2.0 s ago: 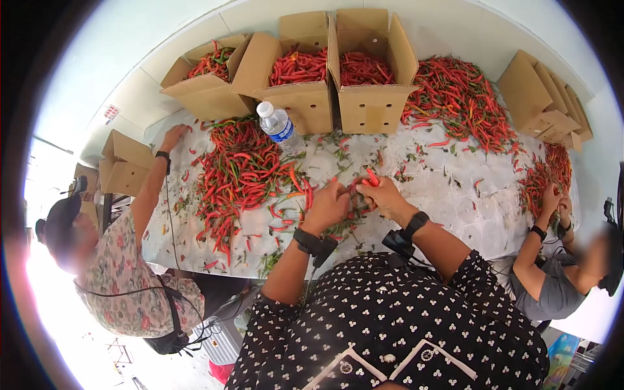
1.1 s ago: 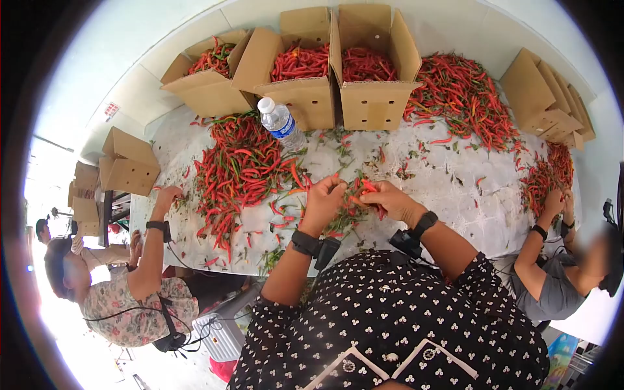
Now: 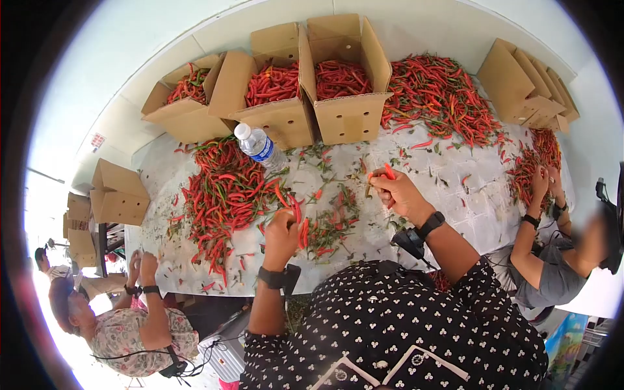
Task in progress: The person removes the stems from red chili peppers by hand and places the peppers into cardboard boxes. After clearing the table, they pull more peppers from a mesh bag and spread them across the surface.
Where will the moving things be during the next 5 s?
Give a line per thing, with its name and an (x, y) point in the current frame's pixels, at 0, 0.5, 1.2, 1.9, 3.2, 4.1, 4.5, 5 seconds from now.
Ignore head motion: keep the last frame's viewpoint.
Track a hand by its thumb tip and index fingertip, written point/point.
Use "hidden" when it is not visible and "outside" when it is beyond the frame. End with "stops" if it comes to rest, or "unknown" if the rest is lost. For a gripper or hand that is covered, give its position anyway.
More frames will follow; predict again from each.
bunch of red chili peppers: (388, 175) (363, 189) (330, 162) (343, 197) (343, 213) (340, 198) (342, 203) (347, 207)
long curved red chili pepper: (296, 210) (292, 209) (294, 194) (328, 201) hidden hidden hidden hidden
red chili pepper: hidden hidden hidden hidden (304, 221) (325, 206) (330, 203) hidden
left hand: (297, 223)/(294, 219) (299, 220)/(289, 214) (307, 207)/(306, 208) (329, 219)/(329, 215) (305, 232)/(298, 225) (325, 217)/(329, 217) (327, 220)/(333, 219) (305, 226)/(297, 225)
right hand: (373, 180)/(371, 179) (348, 198)/(347, 193) (317, 170)/(321, 168) (328, 205)/(334, 204) (333, 213)/(332, 215) (329, 194)/(327, 194) (333, 191)/(330, 196) (338, 197)/(337, 201)

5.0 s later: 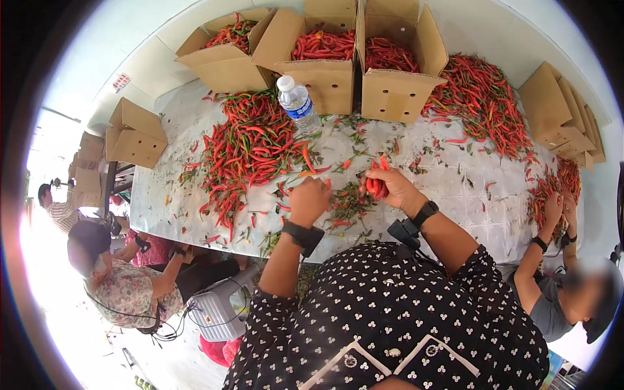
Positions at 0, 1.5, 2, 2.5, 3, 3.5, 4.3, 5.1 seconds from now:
bunch of red chili peppers: (376, 182) (363, 187) (370, 181) (366, 179) (357, 177) (366, 186) (362, 182) (316, 36)
left hand: (328, 193)/(320, 191) (339, 173)/(340, 180) (316, 177)/(313, 171) (346, 184)/(347, 178) (313, 174)/(311, 181) (325, 183)/(320, 181) (326, 174)/(327, 183) (329, 196)/(327, 193)
right hand: (370, 170)/(368, 174) (353, 191)/(351, 185) (362, 180)/(358, 174) (354, 173)/(354, 169) (345, 175)/(347, 174) (355, 182)/(355, 181) (350, 185)/(347, 180) (315, 18)/(325, 3)

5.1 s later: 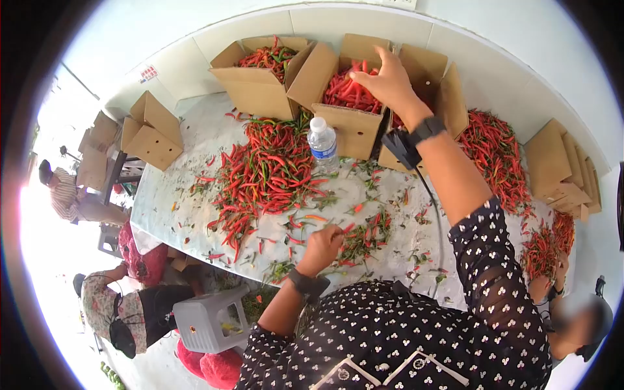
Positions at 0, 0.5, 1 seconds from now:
small red chili pepper: (347, 229) (357, 226) (360, 233)
left hand: (341, 237)/(339, 234) (347, 234)/(345, 237) (294, 219)/(290, 211)
right hand: (359, 68)/(370, 54) (351, 232)/(353, 228) (355, 220)/(357, 230)

